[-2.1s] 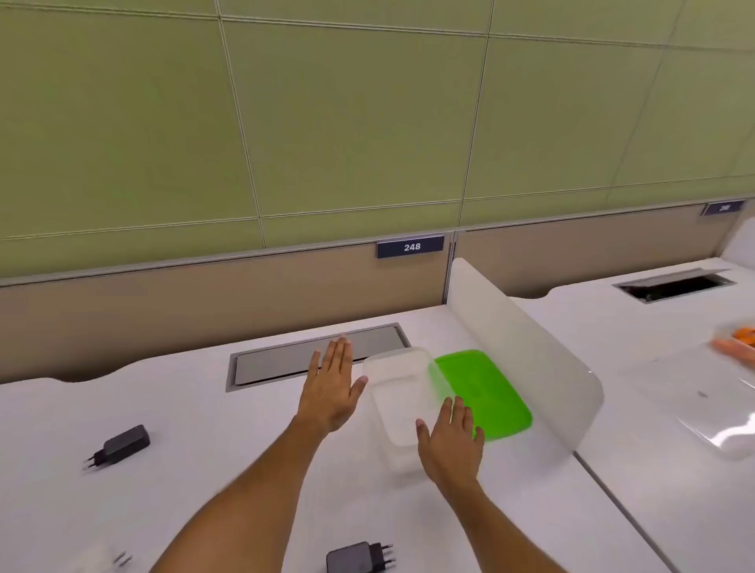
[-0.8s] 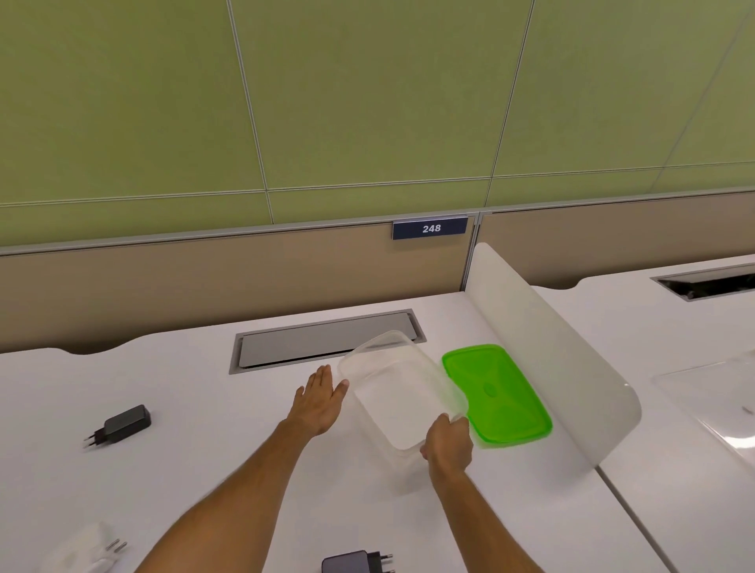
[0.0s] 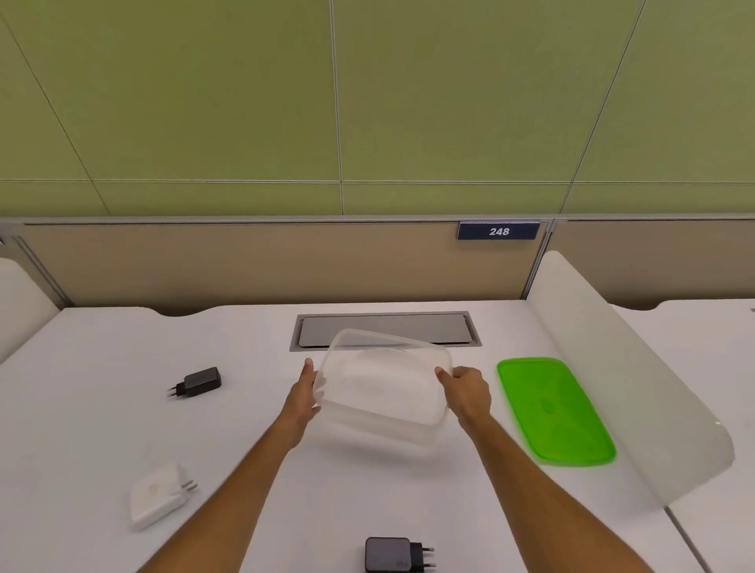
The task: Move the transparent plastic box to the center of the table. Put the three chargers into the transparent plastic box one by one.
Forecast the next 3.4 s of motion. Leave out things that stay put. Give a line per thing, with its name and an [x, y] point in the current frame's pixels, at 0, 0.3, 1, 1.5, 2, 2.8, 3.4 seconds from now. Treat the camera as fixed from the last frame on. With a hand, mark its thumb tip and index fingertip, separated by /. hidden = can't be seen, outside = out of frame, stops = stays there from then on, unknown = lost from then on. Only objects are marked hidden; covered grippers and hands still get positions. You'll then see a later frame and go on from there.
dark gray charger: [395, 555] [395, 555] [395, 555] [395, 555] [395, 555] [384, 557] [372, 489]
left hand: [309, 363]/[323, 373] [301, 373]/[314, 381] [310, 387]/[320, 394] [306, 424]/[299, 421] [314, 484]/[302, 461] [329, 508]/[310, 472] [322, 495]/[300, 459]
right hand: [439, 367]/[443, 385] [434, 353]/[431, 374] [434, 358]/[431, 379] [426, 371]/[437, 364] [400, 435]/[406, 422] outside/[381, 536] [373, 498]/[374, 473]

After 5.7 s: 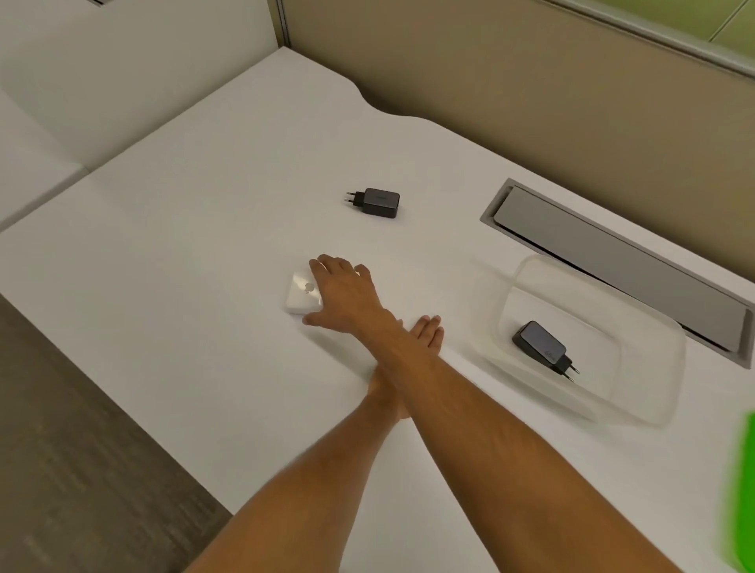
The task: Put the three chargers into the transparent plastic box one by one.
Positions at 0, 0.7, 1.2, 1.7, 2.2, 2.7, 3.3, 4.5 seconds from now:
white square charger: [304, 293] [321, 283] [462, 232] [601, 301] [600, 341] [588, 346] hidden [603, 353]
right hand: [305, 320]/[315, 264] [330, 303]/[335, 254] [453, 259]/[487, 203] [585, 332]/[631, 286] [588, 368]/[619, 322] [586, 376]/[603, 333] [480, 252]/[489, 235] [387, 225]/[393, 197]

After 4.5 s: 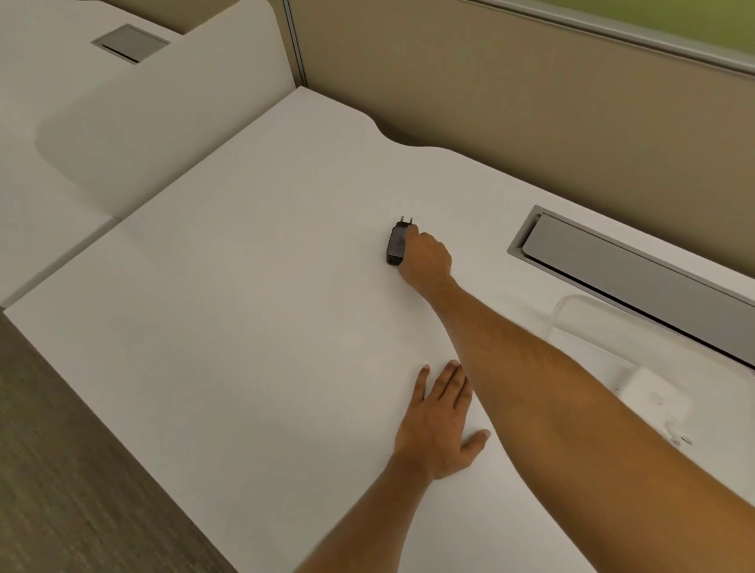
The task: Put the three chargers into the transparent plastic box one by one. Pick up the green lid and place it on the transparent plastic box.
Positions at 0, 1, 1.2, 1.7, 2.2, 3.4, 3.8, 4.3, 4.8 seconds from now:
black charger: [399, 242] [437, 280] [497, 268] [610, 340] [584, 343] [610, 371] stops
left hand: [488, 431]/[472, 376] [488, 427]/[468, 370] [487, 428]/[468, 371] [485, 427]/[467, 372] [484, 427]/[467, 372] [487, 434]/[469, 374] [483, 426]/[468, 373] [479, 409]/[462, 361] [552, 388]/[529, 326]
right hand: [408, 264]/[414, 234] [458, 288]/[461, 268] [512, 285]/[526, 265] [615, 356]/[633, 338] [594, 359]/[603, 341] outside outside outside outside

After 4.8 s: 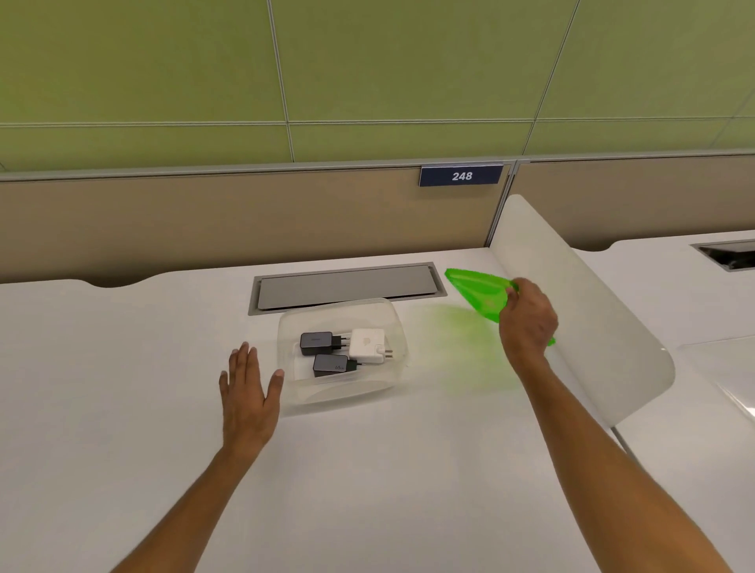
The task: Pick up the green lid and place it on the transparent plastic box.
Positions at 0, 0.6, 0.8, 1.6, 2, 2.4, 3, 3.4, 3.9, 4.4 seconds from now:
green plastic lid: [488, 298] [400, 268] [367, 282] [344, 324] [347, 336] [349, 341] [346, 343] stops
left hand: [276, 370]/[252, 347] [302, 320]/[280, 304] [294, 311]/[282, 301] [289, 334]/[267, 331] [296, 345]/[270, 342] [295, 350]/[274, 342] [287, 361]/[287, 368] [284, 366]/[287, 368] [282, 370]/[279, 366] [283, 364]/[284, 363]
right hand: [516, 287]/[516, 285] [450, 225]/[445, 221] [425, 232]/[418, 230] [383, 290]/[392, 278] [382, 303]/[390, 290] [383, 311]/[391, 295] [382, 315]/[402, 317] [380, 318]/[402, 323] [395, 317]/[404, 334] [399, 317]/[403, 337]

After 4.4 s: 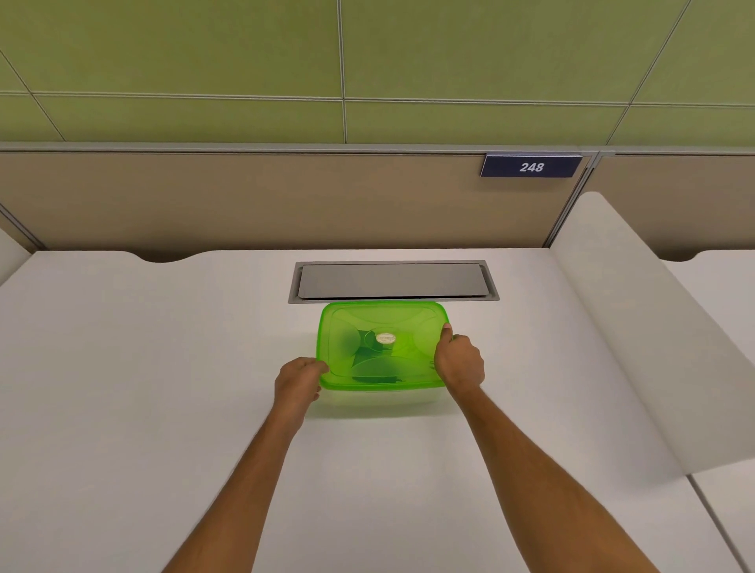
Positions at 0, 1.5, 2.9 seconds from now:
left hand: [323, 364]/[323, 362] [329, 292]/[324, 311] [330, 287]/[331, 313]
right hand: [450, 325]/[451, 345] [450, 324]/[451, 342] [441, 293]/[444, 308]

